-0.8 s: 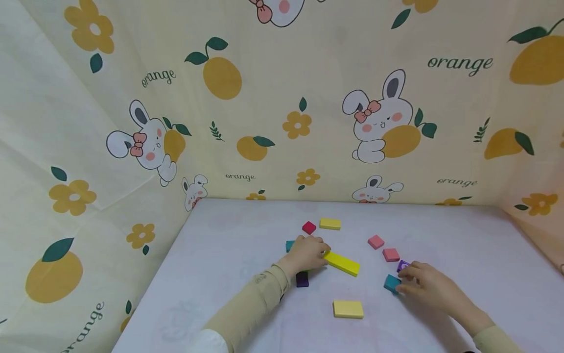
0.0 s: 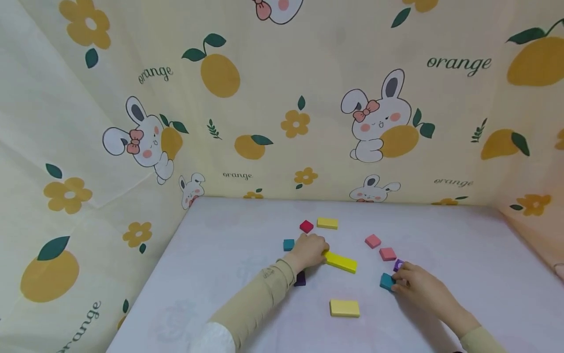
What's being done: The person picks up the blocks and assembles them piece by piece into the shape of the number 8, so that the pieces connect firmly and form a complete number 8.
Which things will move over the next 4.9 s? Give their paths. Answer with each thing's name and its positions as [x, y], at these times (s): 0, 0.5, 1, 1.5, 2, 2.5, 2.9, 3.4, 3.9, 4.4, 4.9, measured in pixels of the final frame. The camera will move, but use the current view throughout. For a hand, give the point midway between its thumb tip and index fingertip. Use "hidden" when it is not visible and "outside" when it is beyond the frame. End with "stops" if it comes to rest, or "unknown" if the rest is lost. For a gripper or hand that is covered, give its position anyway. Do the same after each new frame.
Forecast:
teal square block: [388, 282] [381, 278] [369, 272] [365, 270] stops
pink square block: [388, 254] [388, 254] [388, 254] [388, 254] [388, 254] [388, 254] [385, 251] [385, 252] [375, 253] [364, 251] [359, 248]
right hand: [397, 286] [390, 281] [378, 275] [375, 273] [372, 270] [374, 268] [391, 254] [392, 251] [382, 252] [370, 252] [365, 249]

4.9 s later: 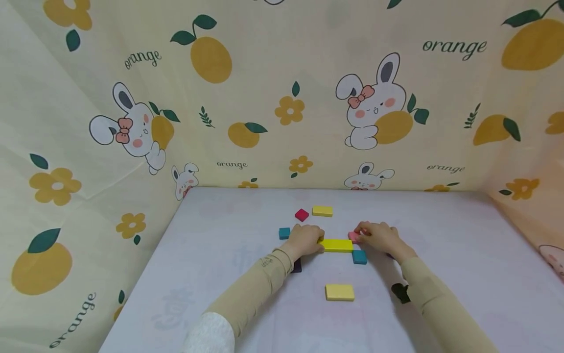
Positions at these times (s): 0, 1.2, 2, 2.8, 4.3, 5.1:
teal square block: [284, 233] [284, 233] [284, 233] hidden [308, 235] [312, 235]
left hand: [328, 245] [329, 245] [328, 244] [302, 231] [310, 234] [315, 235]

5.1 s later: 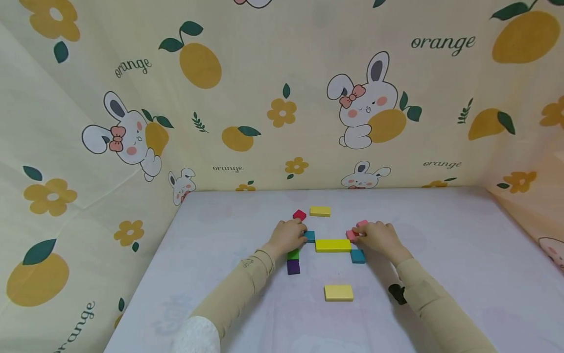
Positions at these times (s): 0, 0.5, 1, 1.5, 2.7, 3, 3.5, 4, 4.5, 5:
green square block: [293, 255] [293, 255] [293, 255] [293, 255] [301, 254] [307, 255] [311, 256] stops
left hand: [312, 236] [312, 236] [311, 236] [300, 246] [305, 254] [311, 255] [315, 255] [316, 254] [309, 254] [302, 258]

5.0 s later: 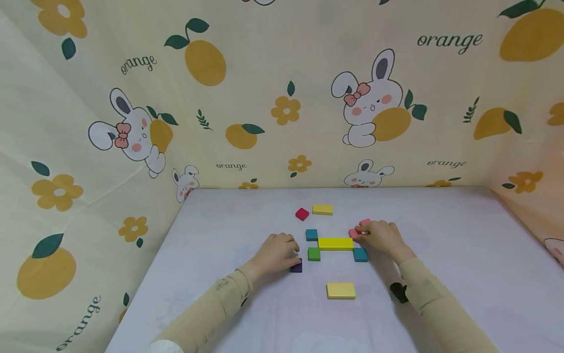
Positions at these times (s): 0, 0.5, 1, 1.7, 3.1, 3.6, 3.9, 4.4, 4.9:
dark purple square block: [296, 266] [296, 265] [300, 267] [314, 268] [319, 267] stops
left hand: [305, 256] [301, 263] [304, 267] [316, 270] [322, 269] stops
right hand: [362, 235] [362, 234] [362, 234] [361, 234] [360, 233] [371, 235] [384, 240] [400, 248] [406, 254]

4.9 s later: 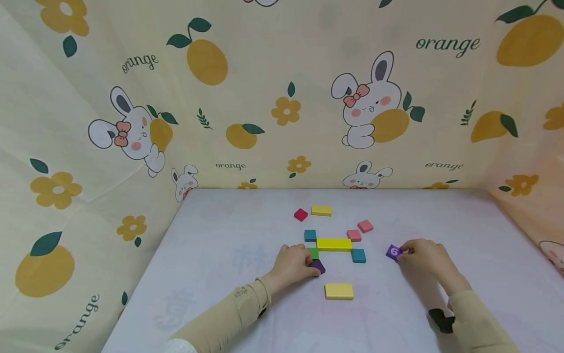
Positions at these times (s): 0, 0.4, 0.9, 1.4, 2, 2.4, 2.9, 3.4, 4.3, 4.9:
purple block with number 6: [394, 253] [391, 259] [379, 267] [363, 270] [358, 269] [357, 269] [355, 268] [355, 267] hidden hidden
pale yellow rectangular block: [338, 291] [338, 291] [338, 291] [338, 291] [338, 291] [338, 291] [338, 291] [338, 291] [338, 284] [337, 277]
right hand: [404, 255] [402, 261] [389, 269] [372, 273] [367, 271] [365, 272] [365, 272] [362, 269] [345, 285] [344, 276]

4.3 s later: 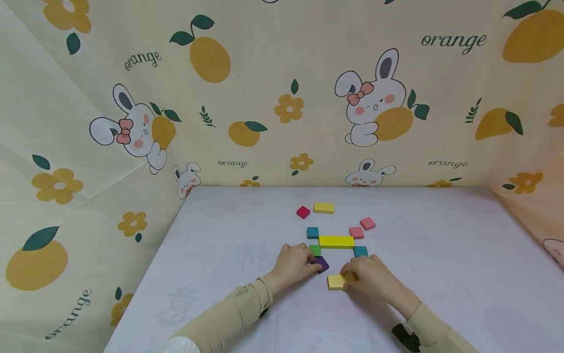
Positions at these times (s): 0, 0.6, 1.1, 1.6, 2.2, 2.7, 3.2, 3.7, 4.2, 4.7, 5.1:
pink square block: [368, 224] [368, 224] [368, 224] [368, 224] [367, 223] [366, 223] [360, 220] [350, 220] stops
right hand: [347, 282] [346, 274] [346, 273] [353, 247] [371, 216] [373, 220] [365, 218] [357, 218] stops

